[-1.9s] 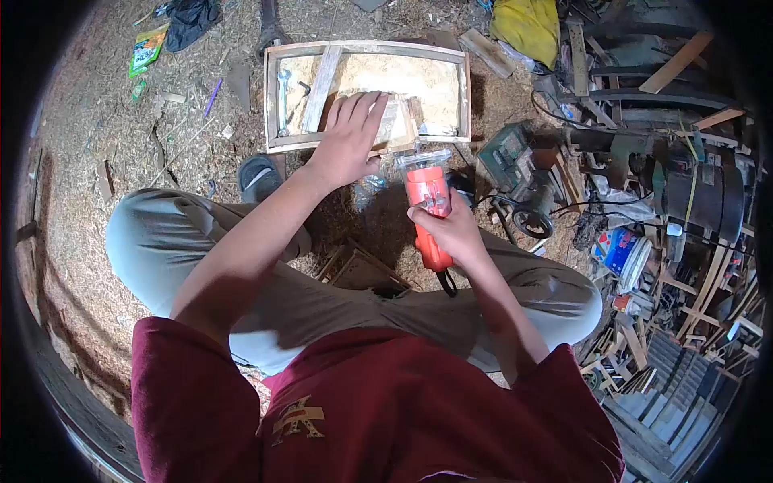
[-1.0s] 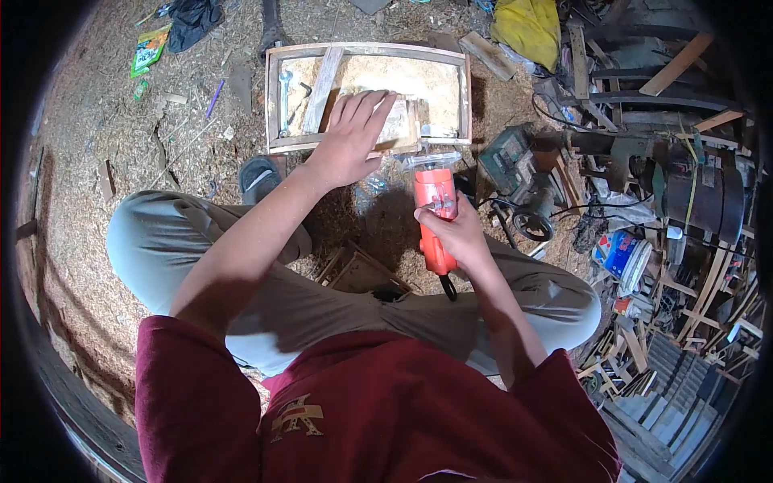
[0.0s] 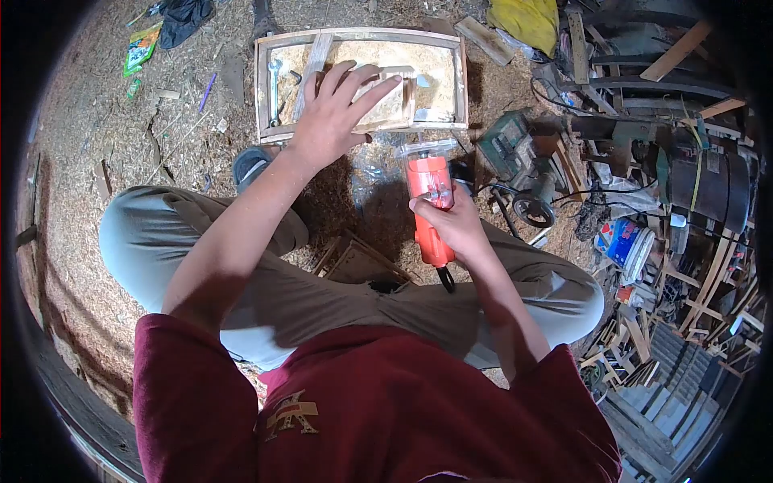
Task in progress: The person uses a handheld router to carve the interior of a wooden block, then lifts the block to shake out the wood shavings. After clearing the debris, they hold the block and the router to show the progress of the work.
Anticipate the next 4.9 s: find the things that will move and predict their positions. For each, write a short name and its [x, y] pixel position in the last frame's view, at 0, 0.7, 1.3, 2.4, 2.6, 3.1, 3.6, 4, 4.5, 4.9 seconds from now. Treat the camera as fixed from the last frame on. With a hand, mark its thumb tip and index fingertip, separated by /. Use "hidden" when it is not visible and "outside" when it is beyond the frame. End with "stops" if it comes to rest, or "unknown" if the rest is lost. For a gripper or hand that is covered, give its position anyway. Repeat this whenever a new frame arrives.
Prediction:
hollowed wooden block: [382, 100] [386, 106] [391, 114] stops
left hand: [359, 137]/[397, 78] [379, 109]/[389, 79] [385, 118]/[397, 93] stops

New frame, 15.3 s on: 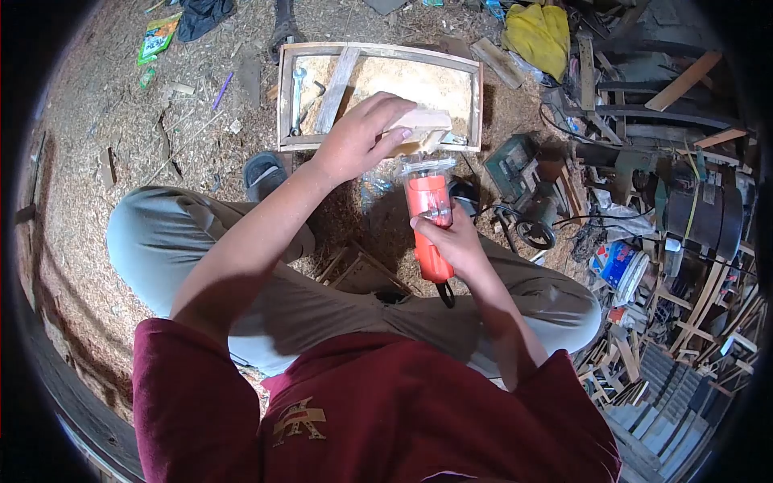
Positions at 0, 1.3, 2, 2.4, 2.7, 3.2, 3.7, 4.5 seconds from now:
left hand: [403, 132]/[412, 109] [390, 154]/[398, 94] stops
right hand: [412, 220]/[421, 209] [424, 222]/[438, 211] [421, 214]/[432, 204] stops

